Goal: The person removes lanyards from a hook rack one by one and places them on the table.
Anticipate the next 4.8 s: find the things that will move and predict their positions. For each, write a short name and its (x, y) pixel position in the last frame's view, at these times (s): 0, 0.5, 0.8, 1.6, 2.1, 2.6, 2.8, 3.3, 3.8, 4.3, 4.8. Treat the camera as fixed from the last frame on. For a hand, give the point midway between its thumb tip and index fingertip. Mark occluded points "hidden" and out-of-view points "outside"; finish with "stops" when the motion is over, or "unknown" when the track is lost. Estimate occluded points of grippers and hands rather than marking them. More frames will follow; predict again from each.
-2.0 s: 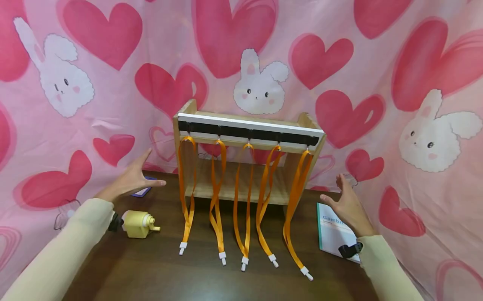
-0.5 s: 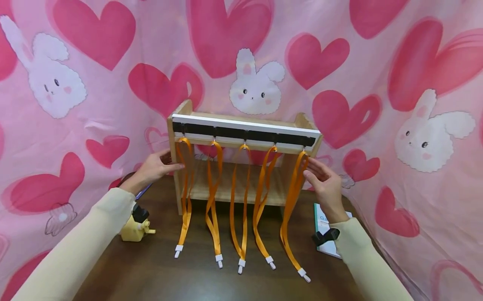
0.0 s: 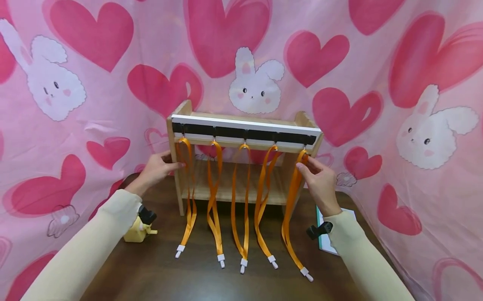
orange lanyard with white clip: (289, 209) (287, 208) (287, 209) (290, 210) (297, 214) (297, 226) (295, 231) (295, 249) stops
right hand: (301, 159) (295, 156) (297, 154) (299, 157) (320, 163) (330, 194) (325, 209) (293, 232) (293, 219) (297, 222) (300, 224)

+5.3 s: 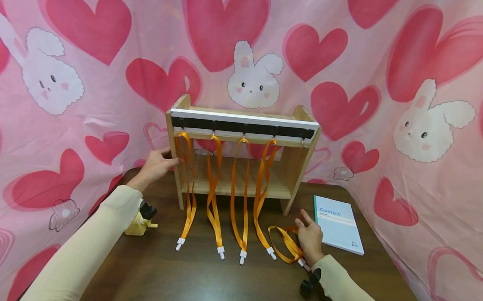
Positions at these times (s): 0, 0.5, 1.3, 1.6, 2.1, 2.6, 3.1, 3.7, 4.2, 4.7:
orange lanyard with white clip: (260, 198) (260, 198) (260, 198) (260, 198) (257, 198) (255, 198) (264, 199) (265, 202) (265, 210) (263, 225)
right hand: (301, 216) (312, 201) (314, 148) (287, 148) (273, 146) (264, 142) (270, 146) (273, 149) (283, 168) (275, 209)

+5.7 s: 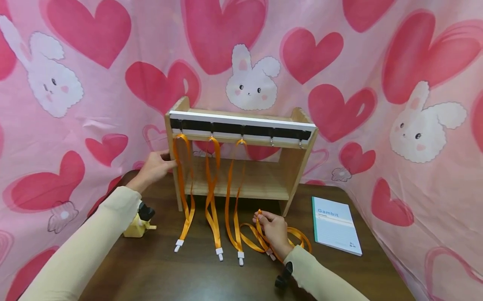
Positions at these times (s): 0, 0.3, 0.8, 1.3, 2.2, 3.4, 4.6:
orange lanyard with white clip: (232, 203) (232, 203) (232, 203) (232, 203) (229, 202) (233, 203) (240, 208)
right hand: (257, 215) (257, 216) (258, 216) (263, 198) (236, 147) (234, 146) (254, 167)

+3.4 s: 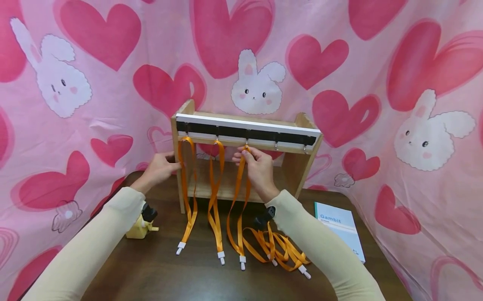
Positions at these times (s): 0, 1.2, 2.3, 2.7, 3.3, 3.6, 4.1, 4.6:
orange lanyard with white clip: (238, 207) (245, 212) (237, 246) (237, 245) (242, 243) stops
right hand: (239, 149) (258, 170) (235, 237) (233, 231) (236, 220) (242, 199) (244, 164) (221, 151)

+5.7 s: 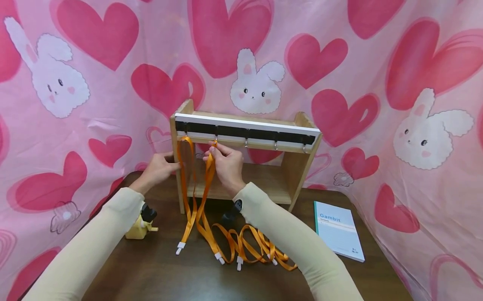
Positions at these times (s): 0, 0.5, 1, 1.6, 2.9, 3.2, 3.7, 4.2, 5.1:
orange lanyard with white clip: (203, 203) (206, 203) (207, 214) (210, 230) (203, 243) stops
right hand: (208, 144) (208, 148) (220, 166) (217, 210) (204, 226) (205, 224) (209, 214) (207, 172) (185, 142)

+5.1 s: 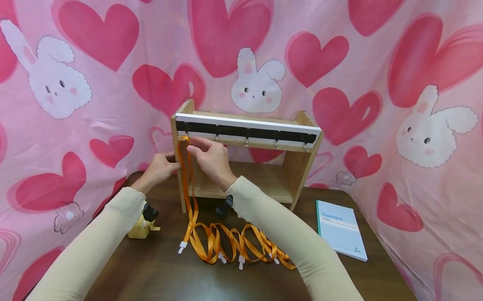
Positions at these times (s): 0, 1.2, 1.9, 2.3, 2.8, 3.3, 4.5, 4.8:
orange lanyard with white clip: (189, 194) (187, 196) (185, 196) (188, 197) (189, 200) (196, 212) (178, 226) (178, 226)
right hand: (186, 142) (177, 138) (180, 141) (180, 143) (189, 149) (199, 178) (191, 219) (193, 220)

